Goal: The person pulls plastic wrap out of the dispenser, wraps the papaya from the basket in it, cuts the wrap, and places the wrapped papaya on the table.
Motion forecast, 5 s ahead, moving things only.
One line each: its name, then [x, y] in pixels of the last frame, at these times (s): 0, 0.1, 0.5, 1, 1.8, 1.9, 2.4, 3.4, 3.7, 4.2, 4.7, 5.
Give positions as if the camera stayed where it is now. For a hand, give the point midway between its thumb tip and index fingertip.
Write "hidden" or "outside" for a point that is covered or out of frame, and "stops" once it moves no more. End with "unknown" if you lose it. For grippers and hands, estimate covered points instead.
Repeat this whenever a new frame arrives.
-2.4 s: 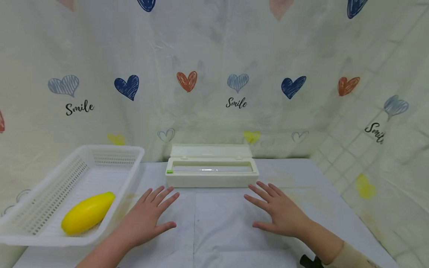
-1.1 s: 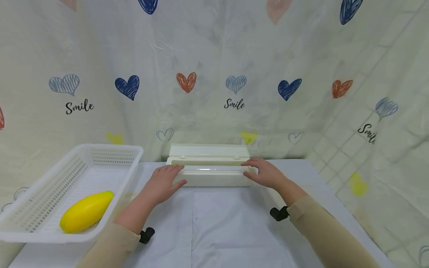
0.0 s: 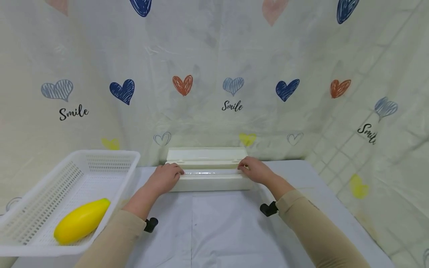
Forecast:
clear plastic wrap sheet: [210, 173] [210, 173] [210, 172] [212, 171] [212, 170] [212, 170] [211, 167] [211, 166] [211, 165] [212, 165] [212, 163] [213, 161]
left hand: [187, 174] [187, 174] [189, 174] [191, 175] [192, 170] [191, 172] [188, 167] [186, 164] [186, 163] [186, 160] [186, 155] [186, 152]
right hand: [244, 170] [244, 169] [243, 165] [243, 162] [245, 166] [245, 166] [245, 164] [247, 161] [249, 159] [251, 157] [252, 152] [254, 149]

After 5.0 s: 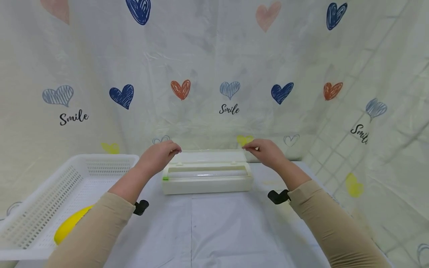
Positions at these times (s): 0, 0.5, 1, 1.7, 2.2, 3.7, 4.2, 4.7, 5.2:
clear plastic wrap sheet: [211, 162] [211, 159] [211, 155] [212, 150] [212, 149] [212, 217] [211, 219] [210, 221] [208, 216]
left hand: [185, 154] [184, 149] [183, 143] [182, 134] [182, 134] [179, 253] [179, 252] [182, 252] [141, 218]
right hand: [251, 150] [253, 145] [255, 139] [259, 130] [264, 130] [263, 246] [257, 251] [255, 244] [253, 206]

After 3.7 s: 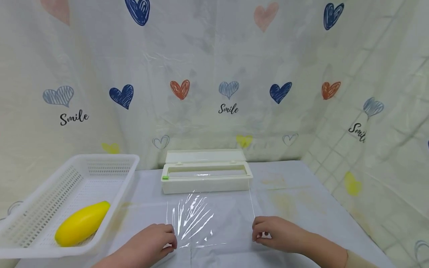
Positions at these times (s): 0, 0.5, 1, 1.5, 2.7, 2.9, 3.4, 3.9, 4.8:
yellow papaya: [82, 224] [82, 224] [82, 224] hidden [80, 223] [81, 222] [86, 218] [85, 211] [133, 172]
left hand: [179, 251] [179, 250] [181, 251] [141, 216] [92, 218] [94, 218] [98, 216] [94, 209] [137, 172]
right hand: [262, 243] [256, 249] [254, 242] [251, 205] [253, 172] stops

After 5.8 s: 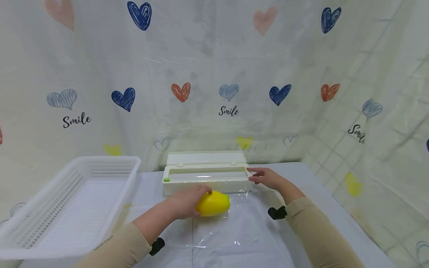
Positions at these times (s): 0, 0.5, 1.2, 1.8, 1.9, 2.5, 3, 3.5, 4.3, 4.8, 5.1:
clear plastic wrap sheet: [212, 222] [212, 222] [212, 222] [212, 222] [212, 222] [210, 219] [209, 210] [209, 201] [209, 194] stops
left hand: [211, 205] [210, 205] [202, 205] [184, 243] [182, 245] [182, 243] [181, 228] [182, 212] [184, 197] [185, 199] [179, 196]
right hand: [254, 175] [253, 174] [256, 176] [252, 228] [253, 236] [256, 243] [254, 233] [253, 209] [247, 191] [245, 197] [245, 196]

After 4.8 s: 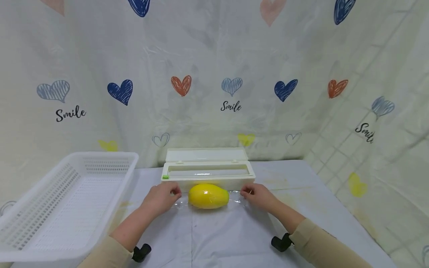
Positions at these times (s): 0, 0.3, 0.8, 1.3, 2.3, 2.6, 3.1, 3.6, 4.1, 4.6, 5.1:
yellow papaya: [208, 196] [208, 196] [210, 198] [211, 199] [208, 197] [208, 197] [210, 198] [212, 197] [213, 195] [215, 190] [213, 189]
clear plastic wrap sheet: [212, 196] [211, 196] [213, 196] [214, 196] [208, 195] [208, 194] [210, 196] [212, 194] [212, 191] [213, 187] [211, 185]
left hand: [185, 198] [179, 195] [204, 204] [205, 202] [204, 200] [203, 200] [206, 205] [213, 201] [215, 196] [214, 186] [208, 183]
right hand: [247, 196] [247, 195] [248, 194] [243, 190] [222, 202] [222, 202] [223, 198] [223, 194] [229, 187] [222, 193] [220, 189]

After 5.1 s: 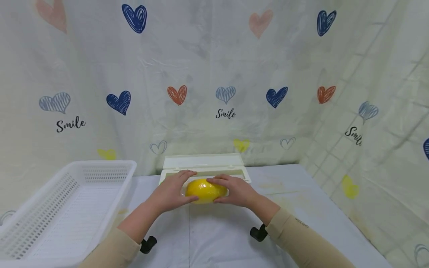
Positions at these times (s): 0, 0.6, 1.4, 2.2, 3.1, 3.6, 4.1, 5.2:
yellow papaya: [206, 191] [207, 186] [206, 164] [208, 151] [209, 194] [208, 198] [206, 193] [208, 188]
clear plastic wrap sheet: [206, 189] [207, 185] [207, 164] [208, 153] [210, 192] [209, 196] [207, 192] [208, 188]
left hand: [204, 188] [205, 189] [205, 166] [206, 154] [209, 197] [208, 200] [206, 194] [206, 193]
right hand: [216, 193] [216, 186] [216, 163] [217, 151] [219, 191] [220, 195] [217, 197] [217, 188]

